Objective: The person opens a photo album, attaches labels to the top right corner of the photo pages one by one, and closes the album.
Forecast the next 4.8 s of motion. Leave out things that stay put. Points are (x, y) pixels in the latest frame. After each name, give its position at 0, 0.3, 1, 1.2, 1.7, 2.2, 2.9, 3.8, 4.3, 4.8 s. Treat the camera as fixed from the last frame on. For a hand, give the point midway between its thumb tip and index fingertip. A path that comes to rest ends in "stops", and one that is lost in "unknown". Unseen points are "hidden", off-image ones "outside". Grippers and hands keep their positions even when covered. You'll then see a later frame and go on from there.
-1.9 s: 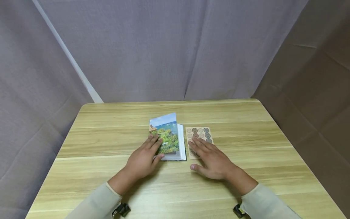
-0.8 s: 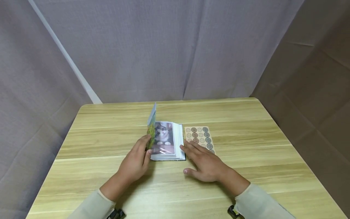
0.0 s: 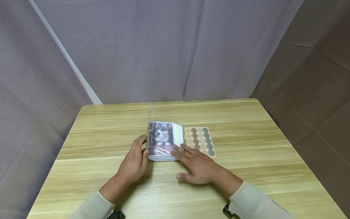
photo album with illustrated cover: (164, 142) (164, 141) (161, 141) (159, 141) (155, 141) (152, 142) stops
left hand: (153, 142) (151, 142) (142, 142) (135, 141) (123, 146) (124, 155) (127, 156) (146, 151) (157, 154) (168, 163)

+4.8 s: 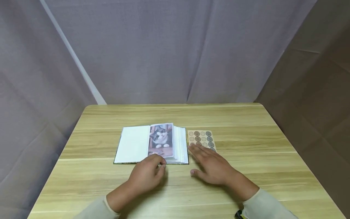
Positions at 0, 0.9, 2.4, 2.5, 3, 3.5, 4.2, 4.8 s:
left hand: (170, 165) (185, 172) (200, 163) (201, 162) (201, 159) (200, 156) (201, 156) (204, 161)
right hand: (196, 157) (209, 152) (212, 150) (212, 150) (212, 151) (212, 151) (212, 152) (209, 158)

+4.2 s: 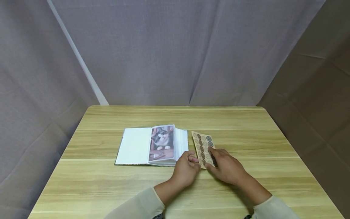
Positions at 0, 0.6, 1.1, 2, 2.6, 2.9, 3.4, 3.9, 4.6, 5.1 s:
round tan sticker label: (196, 161) (196, 161) (202, 163) (204, 163) (204, 163) (204, 162) (205, 160) (207, 158) stops
right hand: (213, 155) (211, 161) (209, 162) (211, 161) (213, 163) (214, 164) (214, 167) (216, 166) (215, 163) (215, 162)

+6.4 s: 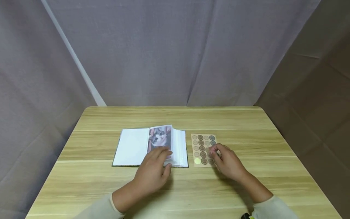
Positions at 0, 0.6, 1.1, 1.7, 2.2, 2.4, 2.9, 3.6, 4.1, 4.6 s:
round tan sticker label: (209, 150) (208, 150) (205, 148) (202, 143) (197, 141) (195, 140) (191, 139) (186, 137) (184, 134) (181, 133)
left hand: (177, 158) (177, 165) (178, 167) unknown
right hand: (216, 151) (216, 151) (214, 150) (209, 144) (205, 141) (203, 140) (199, 139) (195, 136) (192, 134) (189, 133)

